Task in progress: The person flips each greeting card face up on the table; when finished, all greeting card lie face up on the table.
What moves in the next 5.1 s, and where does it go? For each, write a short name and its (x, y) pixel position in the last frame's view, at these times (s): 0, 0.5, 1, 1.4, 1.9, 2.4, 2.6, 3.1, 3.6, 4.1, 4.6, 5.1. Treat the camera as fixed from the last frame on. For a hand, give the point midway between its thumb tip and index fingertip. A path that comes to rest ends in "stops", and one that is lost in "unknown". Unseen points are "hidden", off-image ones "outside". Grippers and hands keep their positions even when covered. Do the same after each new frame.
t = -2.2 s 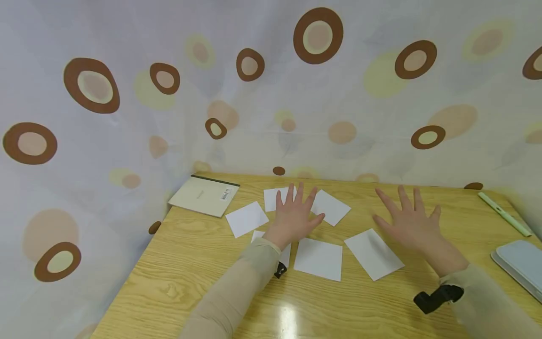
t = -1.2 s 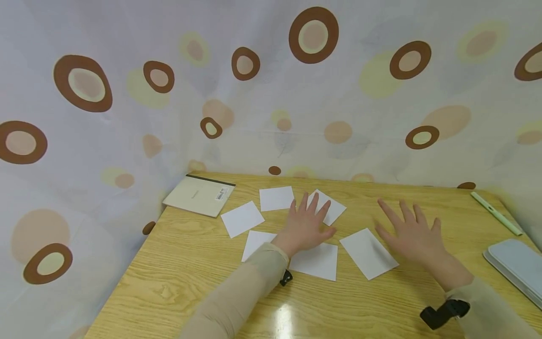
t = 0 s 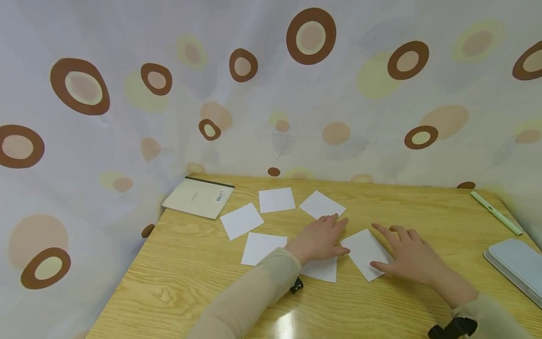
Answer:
white greeting card with red calligraphy: (368, 254) (368, 254) (369, 254) (369, 254) (369, 252) (370, 248) (371, 246) (369, 238) (369, 236) stops
left hand: (351, 233) (354, 238) (356, 242) (357, 243) (358, 245) (357, 243) (358, 241) (355, 239) (354, 239) (352, 236) stops
right hand: (372, 241) (370, 250) (370, 255) (370, 256) (371, 255) (376, 255) (377, 254) (381, 251) (382, 248) (383, 248) (386, 247) (387, 242)

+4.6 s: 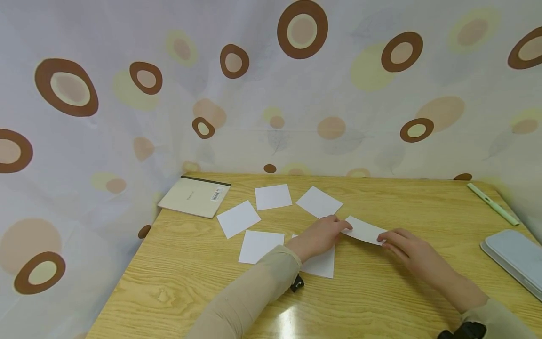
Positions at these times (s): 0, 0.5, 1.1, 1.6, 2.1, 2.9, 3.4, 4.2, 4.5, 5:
white greeting card with red calligraphy: (366, 231) (367, 230) (368, 227) (369, 223) (370, 224) (369, 228) (371, 229) (375, 226) (377, 224) (379, 222)
left hand: (349, 229) (350, 228) (351, 223) (353, 218) (352, 214) (351, 212) (352, 211) (360, 221) (363, 225) (364, 224)
right hand: (382, 242) (384, 237) (388, 231) (393, 224) (391, 222) (388, 228) (387, 227) (393, 226) stops

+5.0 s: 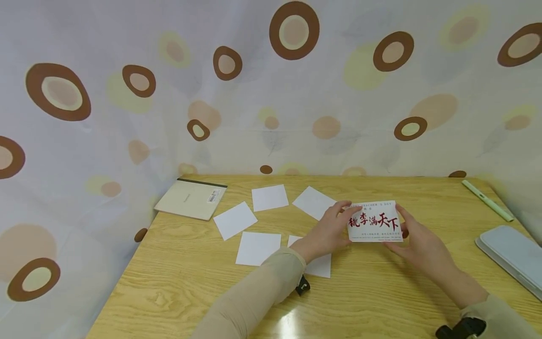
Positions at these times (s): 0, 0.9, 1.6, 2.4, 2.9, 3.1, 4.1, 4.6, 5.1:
white greeting card with red calligraphy: (374, 221) (383, 219) (390, 217) (393, 210) (392, 208) (392, 208) (392, 205) (392, 202) (391, 200)
left hand: (359, 223) (368, 220) (373, 215) (378, 209) (375, 207) (376, 206) (373, 203) stops
right hand: (392, 224) (404, 222) (411, 221) (413, 214) (412, 212) (412, 212) (410, 208) stops

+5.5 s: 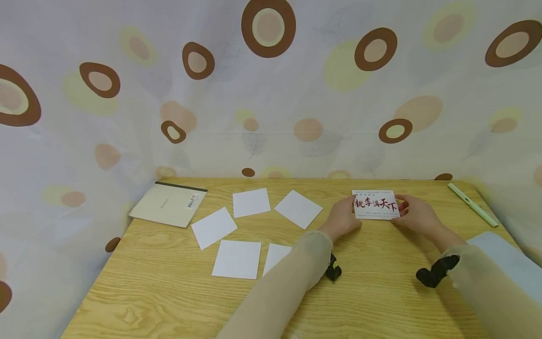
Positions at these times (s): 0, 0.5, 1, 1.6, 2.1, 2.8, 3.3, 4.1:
left hand: (360, 207) (361, 208) (362, 207) (356, 204) (337, 195) (304, 192) (294, 196) (294, 200)
right hand: (395, 207) (395, 206) (396, 205) (395, 204) (382, 199) (349, 197) (330, 201) (315, 211)

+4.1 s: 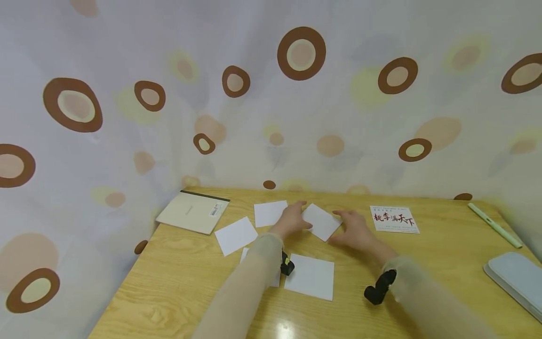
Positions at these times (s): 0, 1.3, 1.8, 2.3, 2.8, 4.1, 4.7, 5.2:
white greeting card with red calligraphy: (321, 221) (322, 224) (323, 222) (324, 219) (325, 217) (340, 215) (348, 217) (351, 218)
left hand: (314, 211) (313, 213) (309, 210) (309, 211) (315, 209) (324, 207) (329, 210) (332, 209)
right hand: (335, 223) (332, 226) (336, 223) (340, 218) (346, 215) (364, 210) (373, 211) (374, 215)

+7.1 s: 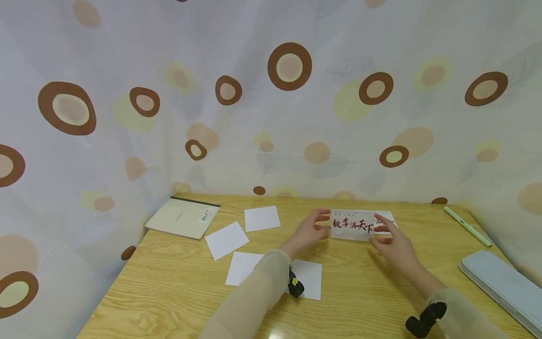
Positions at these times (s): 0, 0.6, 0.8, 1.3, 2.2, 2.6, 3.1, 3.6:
white greeting card with red calligraphy: (352, 225) (361, 231) (365, 234) (375, 237) (387, 244) (389, 247) (390, 250) (391, 251)
left hand: (335, 218) (343, 223) (347, 225) (357, 230) (367, 236) (368, 239) stops
right hand: (374, 225) (383, 229) (386, 230) (397, 234) (409, 244) (410, 245) (410, 248) (410, 251)

